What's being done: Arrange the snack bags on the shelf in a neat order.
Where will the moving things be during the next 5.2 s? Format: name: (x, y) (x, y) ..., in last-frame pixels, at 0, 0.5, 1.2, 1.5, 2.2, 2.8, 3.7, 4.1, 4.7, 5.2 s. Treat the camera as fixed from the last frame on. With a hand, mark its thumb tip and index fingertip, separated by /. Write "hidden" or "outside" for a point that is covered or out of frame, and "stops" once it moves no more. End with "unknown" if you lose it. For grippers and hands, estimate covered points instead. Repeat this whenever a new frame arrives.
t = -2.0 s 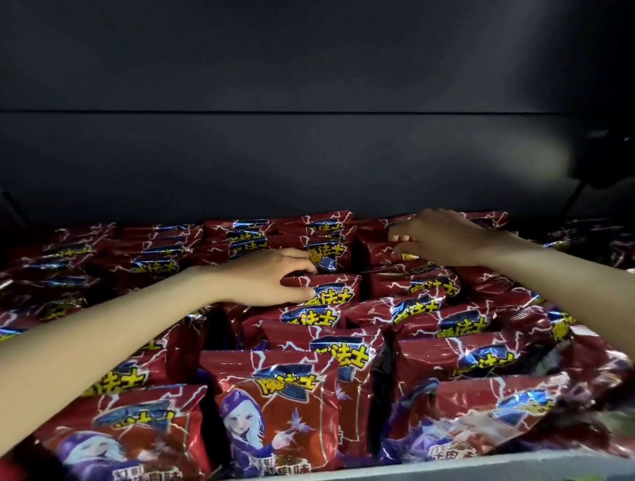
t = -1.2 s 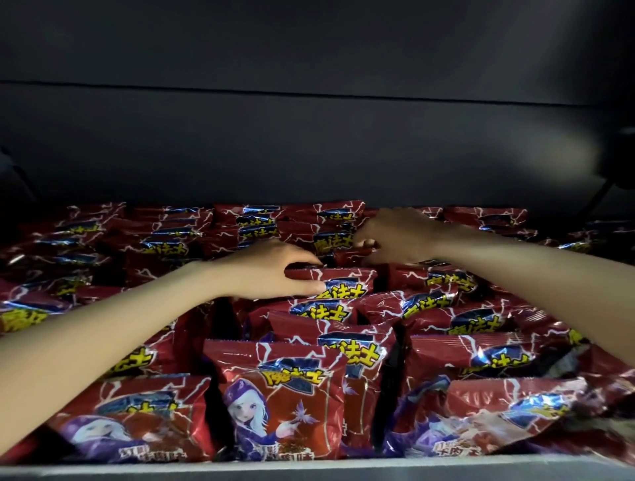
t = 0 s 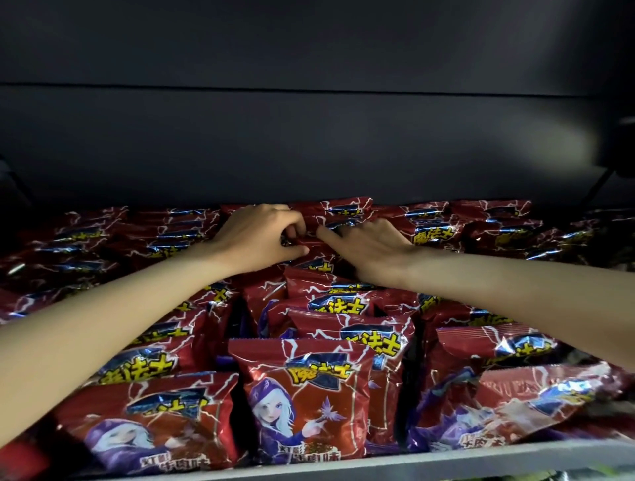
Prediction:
red snack bag: (319, 253) (310, 251) (329, 244) (330, 244) (364, 245) stops
red snack bag: (428, 240) (428, 240) (428, 240) (428, 240) (428, 240) (418, 250) (424, 244) (431, 243) (441, 244) (450, 245)
left hand: (309, 246)/(304, 233) (276, 250)/(286, 235) (310, 233)/(302, 226) (286, 250)/(303, 227) (369, 223)/(377, 217) (396, 270)/(396, 248) (406, 244)/(398, 230) (397, 252)/(412, 227) (483, 237)/(488, 227) (476, 239)/(472, 227)
right hand: (356, 253)/(312, 220) (334, 246)/(335, 229) (352, 240)/(349, 226) (363, 235)/(336, 221) (441, 218)/(424, 211) (432, 260)/(414, 247) (434, 248)/(428, 232) (437, 221)/(430, 216) (529, 239)/(513, 235) (514, 223)/(512, 215)

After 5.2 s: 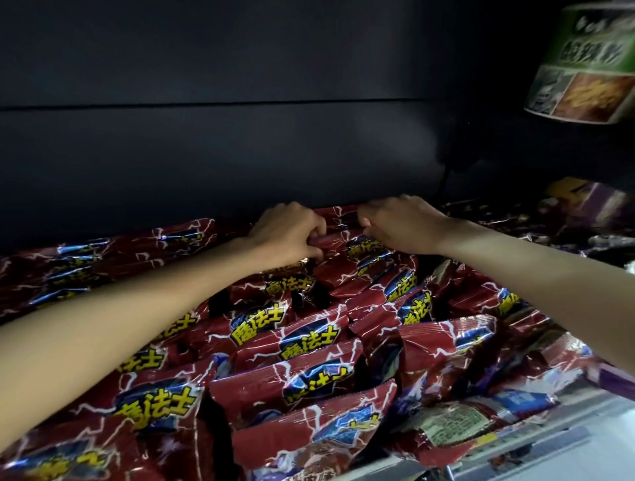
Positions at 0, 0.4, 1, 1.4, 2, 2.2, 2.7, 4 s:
left hand: (326, 249)/(323, 236) (288, 261)/(289, 249) (287, 261)/(294, 239) (289, 263)/(295, 239) (280, 266)/(290, 251) (278, 258)/(290, 250) (5, 271)/(24, 277) outside
right hand: (362, 228)/(363, 220) (359, 249)/(351, 222) (364, 243)/(335, 228) (351, 248)/(331, 223) (353, 234)/(354, 221) (353, 238)/(346, 215) (156, 256)/(158, 255) outside

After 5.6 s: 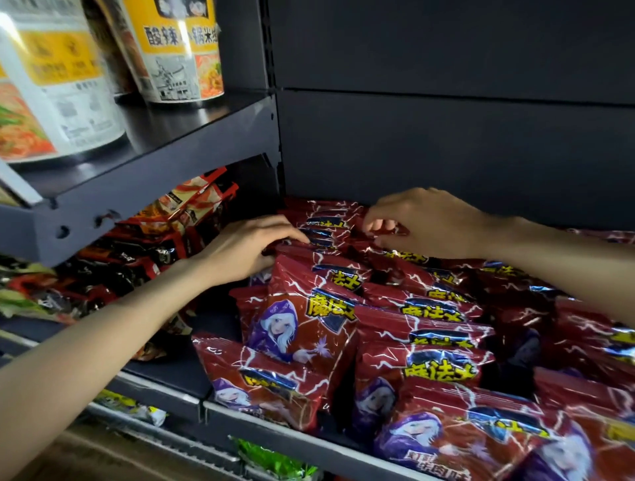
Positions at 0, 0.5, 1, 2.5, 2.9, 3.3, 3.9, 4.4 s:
red snack bag: (399, 260) (423, 278) (386, 257) (392, 264) (388, 261) (402, 268) (416, 267) hidden
left hand: (273, 259)/(305, 242) (265, 249)/(307, 243) (311, 261)/(331, 251) (362, 243)/(361, 237) (343, 246)/(353, 234) (358, 258)/(364, 247) (438, 263)/(437, 259) (432, 279)/(429, 270)
right hand: (372, 239)/(361, 228) (407, 266)/(398, 261) (377, 260)/(363, 240) (399, 245)/(358, 242) (388, 245)/(364, 239) (386, 256)/(381, 247) (522, 285)/(516, 277) (485, 280)/(480, 262)

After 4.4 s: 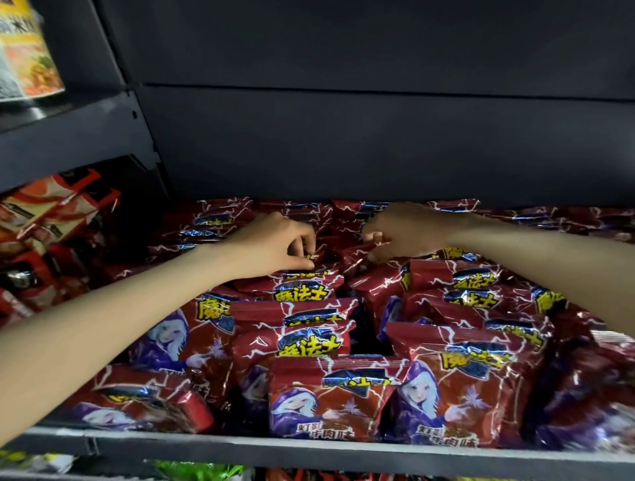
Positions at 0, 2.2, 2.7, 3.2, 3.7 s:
red snack bag: hidden (451, 245) (451, 245) (454, 255) (434, 259)
right hand: (364, 255)/(362, 239) (524, 275)/(518, 263) (519, 269)/(495, 250) (473, 267)/(456, 238) (450, 261)/(430, 240)

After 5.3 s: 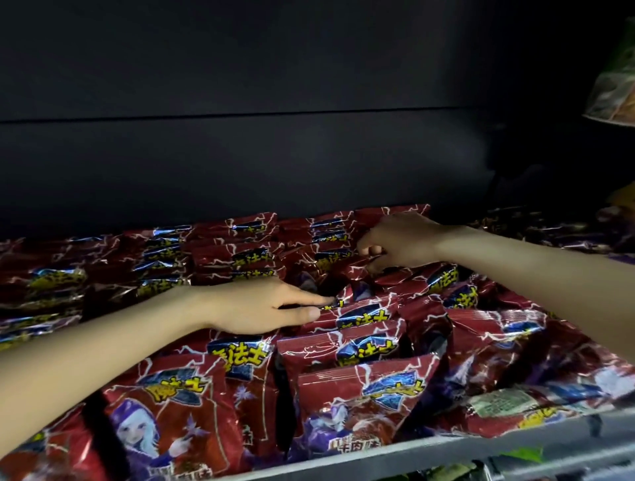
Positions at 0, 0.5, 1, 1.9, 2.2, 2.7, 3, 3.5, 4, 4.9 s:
red snack bag: (342, 273) (321, 273) (323, 279) (320, 271) (334, 270) (334, 270) (334, 270) hidden hidden hidden
red snack bag: hidden hidden hidden hidden (403, 272) (394, 280) (392, 281) (389, 268) (393, 264) hidden
right hand: (366, 268)/(358, 253) (317, 269)/(317, 255) (337, 271)/(303, 242) (323, 279)/(313, 249) (394, 243)/(383, 229) (401, 280)/(380, 265) (406, 282)/(373, 267) (395, 278)/(372, 241) (401, 270)/(381, 248) (363, 259)/(350, 257)

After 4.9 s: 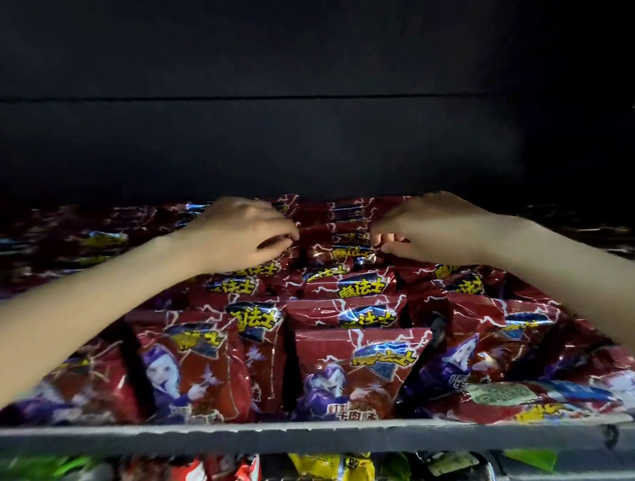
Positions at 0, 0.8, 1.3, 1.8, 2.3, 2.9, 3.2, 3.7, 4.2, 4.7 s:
red snack bag: hidden (172, 293) (172, 293) (172, 293) (172, 293) (172, 293) (172, 293) (178, 297) (161, 292) (150, 300)
left hand: (291, 242)/(294, 242) outside outside/(6, 256) outside outside outside/(16, 258) (23, 254)/(44, 247) (82, 278)/(114, 253) (77, 278)/(102, 248) (123, 255)/(136, 232)
right hand: (375, 242)/(363, 239) (60, 258)/(53, 254) (35, 265)/(42, 256) (39, 268)/(49, 265) (54, 270)/(47, 263) (79, 274)/(77, 262) (82, 243)/(78, 241) (166, 302)/(168, 259) (140, 289)/(143, 241) (137, 287)/(140, 237)

